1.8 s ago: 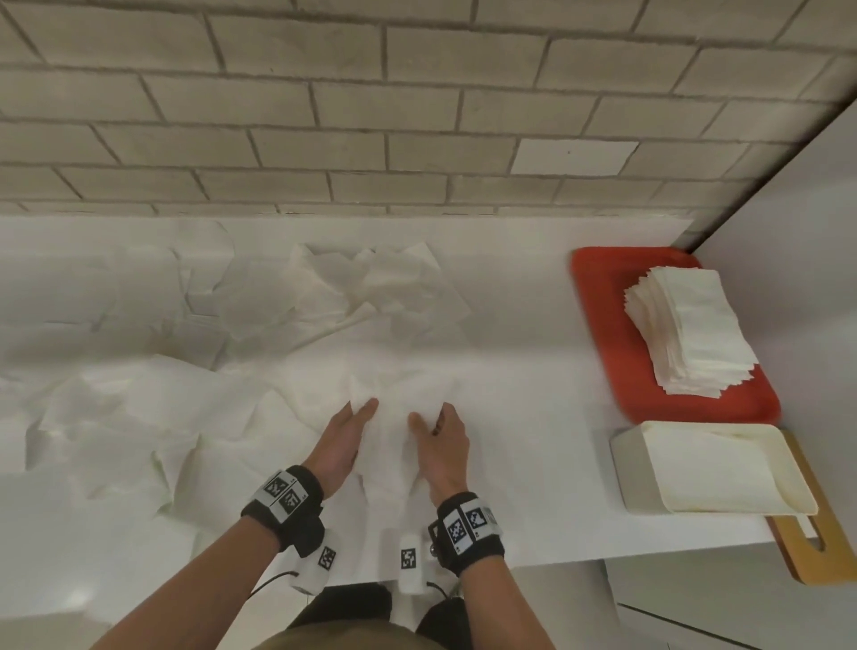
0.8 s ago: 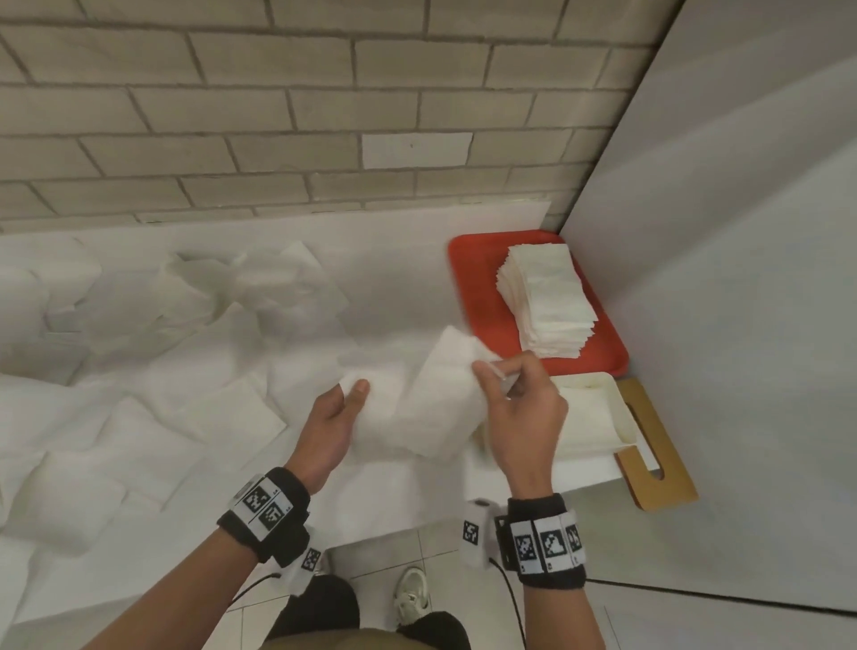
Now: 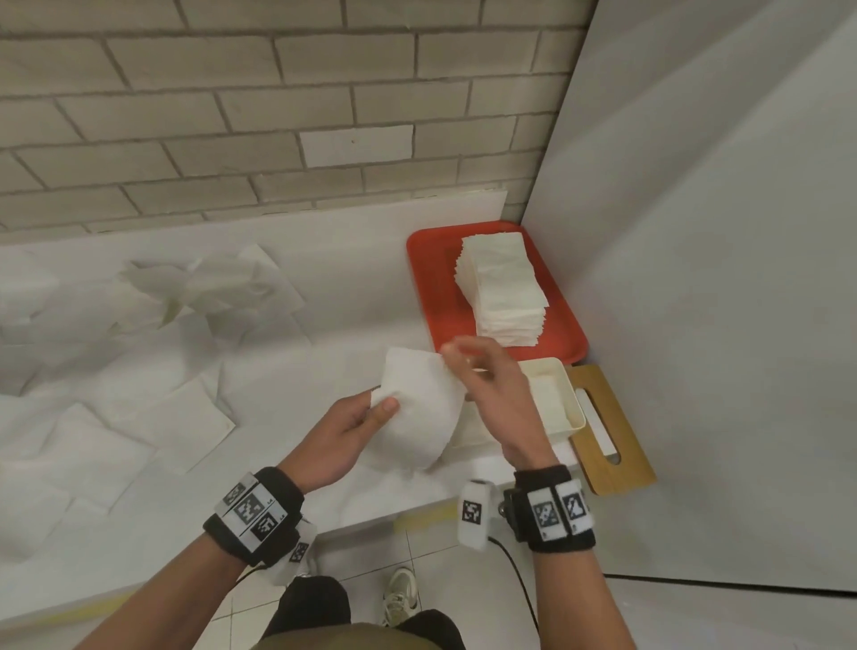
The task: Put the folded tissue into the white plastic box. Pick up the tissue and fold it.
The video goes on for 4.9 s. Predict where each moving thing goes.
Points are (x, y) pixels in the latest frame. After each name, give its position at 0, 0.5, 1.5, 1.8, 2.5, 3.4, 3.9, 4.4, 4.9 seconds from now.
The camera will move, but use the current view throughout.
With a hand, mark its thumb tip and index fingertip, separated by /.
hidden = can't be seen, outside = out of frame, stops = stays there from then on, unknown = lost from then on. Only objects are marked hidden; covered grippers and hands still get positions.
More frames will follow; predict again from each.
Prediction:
white tissue: (415, 406) (370, 408) (507, 385) (501, 405) (509, 407) (509, 407) (509, 407) (509, 407) hidden
white tissue: (455, 402) (478, 381) (496, 430) hidden hidden hidden hidden hidden hidden
white tissue: hidden hidden hidden hidden (152, 358) (164, 354) (188, 332) (296, 368) (399, 393)
left hand: (389, 397)/(410, 408) (342, 360)/(360, 384) (451, 369)/(441, 357) (451, 400)/(465, 374) (218, 394)/(207, 375) (134, 333)/(124, 333) (131, 319)/(167, 318) (276, 332)/(305, 343) (371, 350)/(383, 376)
right hand: (448, 347)/(453, 345) (539, 372)/(529, 361) (542, 379)/(571, 361) (529, 389)/(556, 370) (364, 369)/(368, 358) (225, 373)/(233, 369) (236, 306)/(241, 295) (340, 321)/(342, 318) (452, 348)/(458, 341)

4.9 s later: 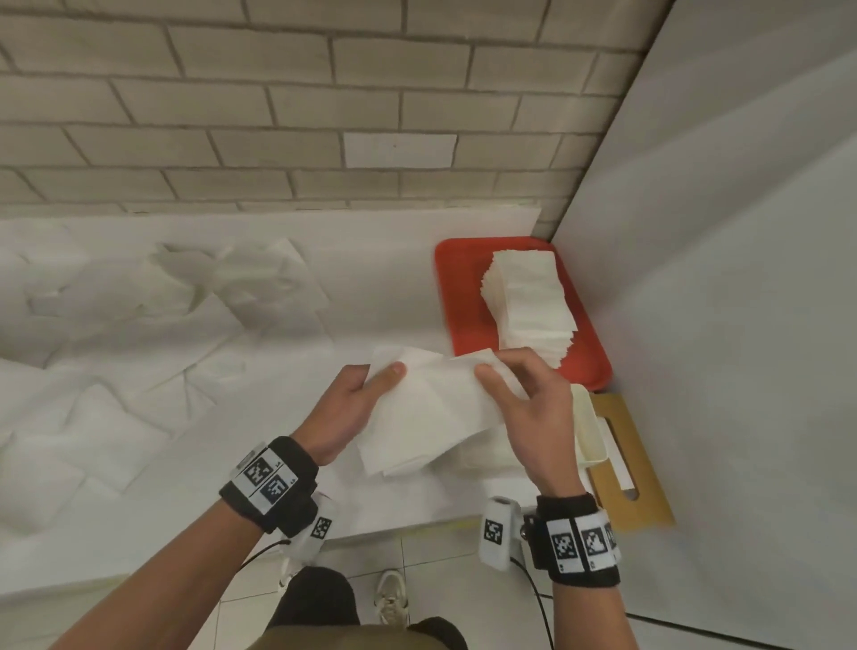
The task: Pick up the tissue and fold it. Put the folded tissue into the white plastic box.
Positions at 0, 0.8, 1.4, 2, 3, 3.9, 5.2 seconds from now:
white tissue: (426, 409) (419, 418) (413, 441) (446, 390) (453, 417) (526, 428) (520, 428)
white tissue: hidden hidden (491, 366) (507, 400) (537, 434) hidden hidden
left hand: (401, 361)/(409, 388) (419, 397)/(422, 392) (437, 411)/(432, 410) (473, 420)/(460, 413) (465, 434)/(481, 394) (497, 430)/(488, 418) (202, 345)/(191, 321)
right hand: (485, 368)/(491, 361) (555, 398)/(551, 385) (515, 341)/(532, 330) (522, 371)/(534, 365) (558, 364)/(559, 344) (568, 410)/(574, 407) (279, 347)/(319, 338)

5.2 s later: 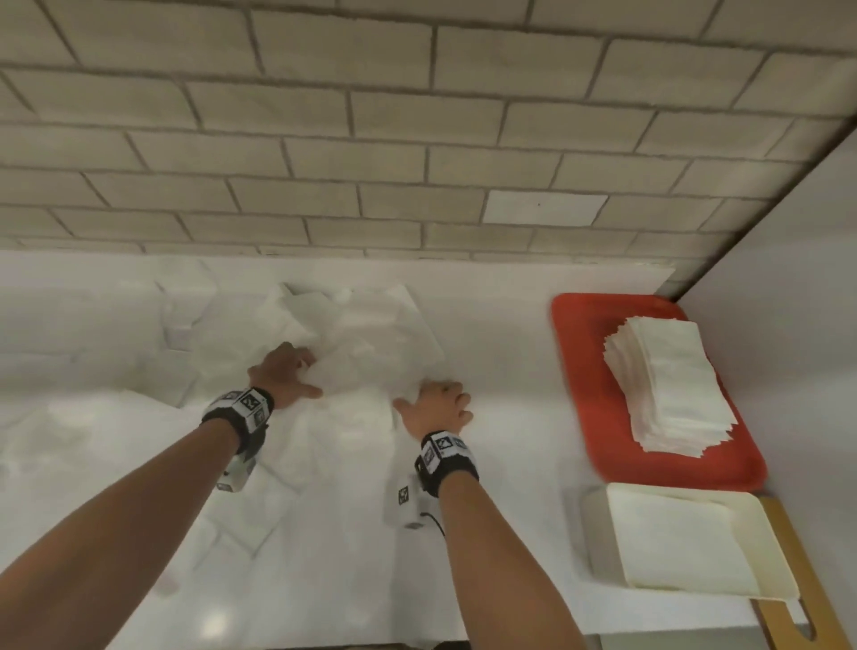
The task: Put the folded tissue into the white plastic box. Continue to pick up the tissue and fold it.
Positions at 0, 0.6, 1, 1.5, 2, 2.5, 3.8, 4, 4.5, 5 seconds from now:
white tissue: (368, 382) (382, 410) (384, 399) (535, 427) (682, 532) stops
white tissue: hidden hidden hidden hidden hidden hidden (393, 410) (375, 428) (363, 459) (306, 414)
white tissue: hidden hidden hidden hidden hidden hidden (487, 388) (396, 421) (371, 460) (306, 411)
left hand: (323, 394)/(312, 368) (347, 339)/(345, 350) (356, 342)/(387, 340) (512, 396)/(516, 414) (616, 510)/(623, 477) (396, 391)/(383, 332) (395, 369)/(370, 322) (377, 386)/(370, 354) (360, 397)/(344, 377) (304, 384)/(277, 344)
right hand: (397, 403)/(432, 393) (376, 407)/(402, 346) (389, 374)/(415, 343) (525, 409)/(548, 402) (751, 520)/(775, 528) (679, 477)/(711, 478) (496, 384)/(515, 340) (402, 429)/(416, 373) (370, 444)/(394, 400) (393, 382)/(383, 372)

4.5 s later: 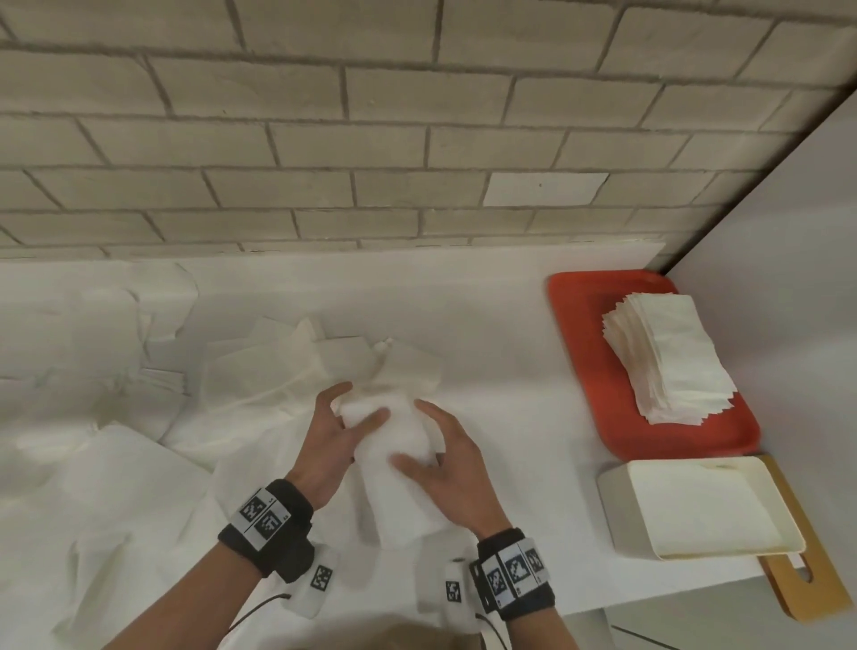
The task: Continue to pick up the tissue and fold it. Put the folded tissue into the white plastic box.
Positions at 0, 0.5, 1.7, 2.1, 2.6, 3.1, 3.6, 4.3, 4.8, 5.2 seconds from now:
white tissue: (391, 466) (326, 425) (322, 421) (234, 414) (313, 396) (454, 494) (643, 563) (741, 521) hidden hidden
white tissue: (399, 466) (326, 423) (321, 417) (233, 411) hidden hidden hidden hidden hidden hidden
white tissue: hidden hidden hidden (315, 359) (395, 369) (486, 440) (676, 506) (755, 518) (712, 509) (712, 509)
left hand: (382, 402)/(358, 381) (320, 394)/(287, 354) (310, 391)/(301, 399) (224, 377)/(215, 379) (322, 370)/(299, 361) (469, 393)/(439, 427) (643, 473)/(619, 491) (695, 516)/(705, 484) (439, 423)/(449, 418) (417, 444)/(401, 416)
right hand: (397, 451)/(415, 402) (406, 381)/(394, 371) (378, 384)/(377, 387) (335, 356)/(345, 354) (433, 359)/(435, 367) (515, 440)/(533, 400) (705, 504)/(711, 488) (794, 497)/(823, 484) (774, 503)/(764, 479) (471, 386)/(475, 389)

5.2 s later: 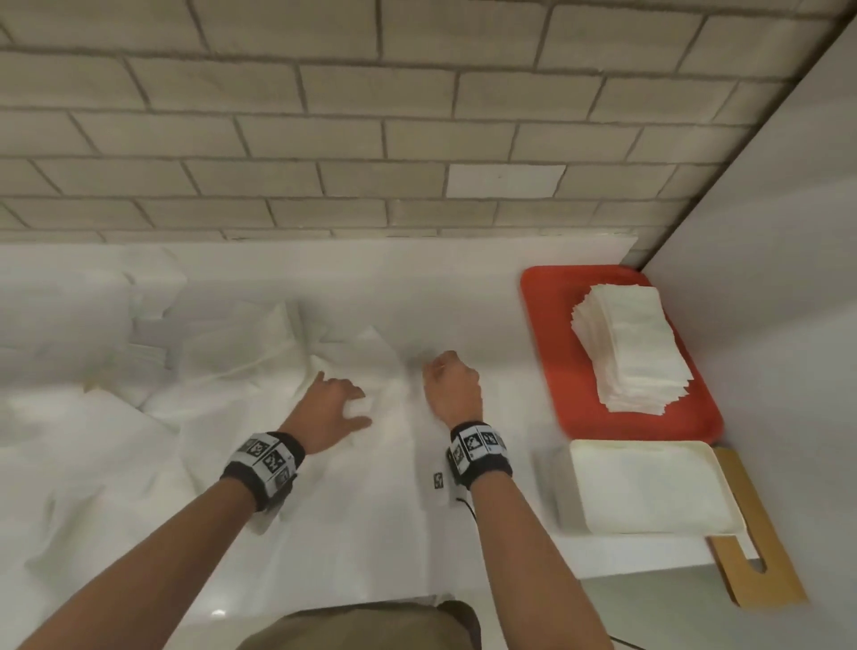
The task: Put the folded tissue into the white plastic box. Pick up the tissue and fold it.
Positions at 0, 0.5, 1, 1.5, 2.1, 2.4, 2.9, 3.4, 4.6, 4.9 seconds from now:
bunch of white tissues: (359, 375) (306, 395) (323, 410) (329, 394) (371, 407) (338, 373) (322, 388) (301, 385) (637, 484) (661, 492)
white tissue: hidden hidden hidden hidden hidden hidden (419, 392) (403, 432) hidden hidden
left hand: (371, 418)/(361, 393) (308, 409)/(294, 408) (299, 410)/(323, 417) (309, 369)/(331, 378) (258, 321)/(250, 331) (293, 330)/(313, 337) (301, 343)/(328, 345) (274, 350)/(294, 351) (587, 438)/(575, 429) (605, 487)/(598, 445)
right hand: (427, 366)/(434, 370) (378, 346)/(380, 340) (336, 404)/(337, 375) (334, 384)/(345, 391) (379, 396)/(382, 378) (347, 352)/(349, 330) (340, 372)/(344, 363) (408, 430)/(414, 407) (674, 524)/(704, 471) (708, 486)/(740, 463)

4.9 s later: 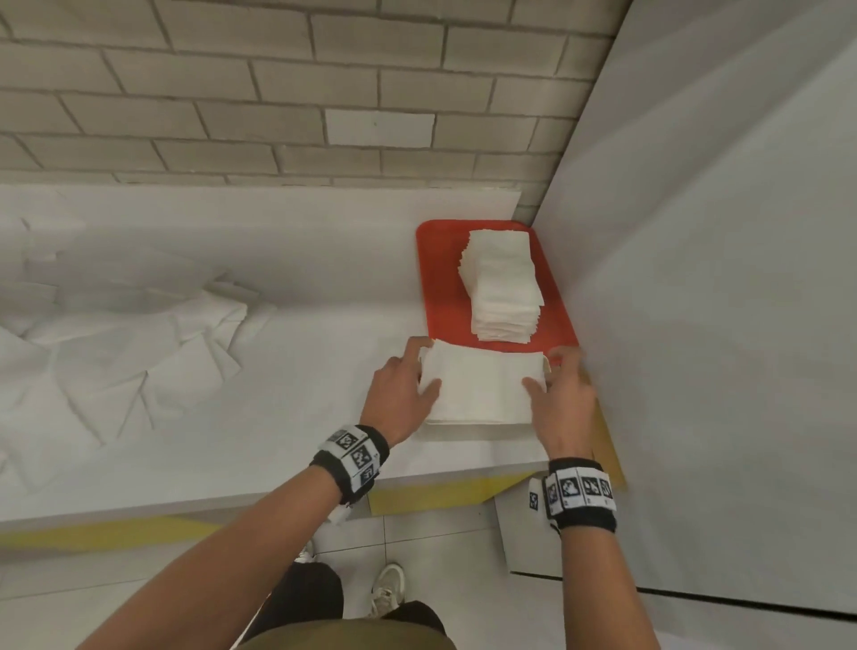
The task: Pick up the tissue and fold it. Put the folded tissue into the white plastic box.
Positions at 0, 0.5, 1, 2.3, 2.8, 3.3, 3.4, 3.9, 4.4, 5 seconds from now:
bunch of white tissues: (482, 383) (490, 389) (453, 384) stops
white tissue: hidden hidden hidden (28, 208) (117, 366) (243, 352) (271, 360) (223, 342) hidden hidden
white tissue: hidden hidden hidden (158, 385) (147, 391) (248, 394) hidden hidden hidden hidden
white tissue: hidden hidden hidden hidden hidden (135, 317) (135, 317) (117, 303) (233, 298) (309, 347)
white tissue: hidden hidden hidden hidden hidden hidden hidden (88, 331) (139, 320) (149, 322)
left hand: (437, 382)/(432, 347) (466, 407)/(467, 394) (405, 362)/(408, 356) (143, 380)/(125, 347) (137, 362)/(149, 382) (125, 344)/(113, 330) (124, 356)/(83, 334) (99, 317)/(88, 329) (100, 320)/(96, 320) (124, 325)/(94, 319)
right hand: (529, 383)/(552, 359) (479, 400)/(499, 371) (479, 373)/(490, 355) (124, 264)/(120, 221) (160, 412)/(153, 389) (280, 384)/(267, 362) (293, 394)/(295, 372) (111, 313)/(141, 263) (258, 276)/(256, 281) (303, 345)/(322, 335)

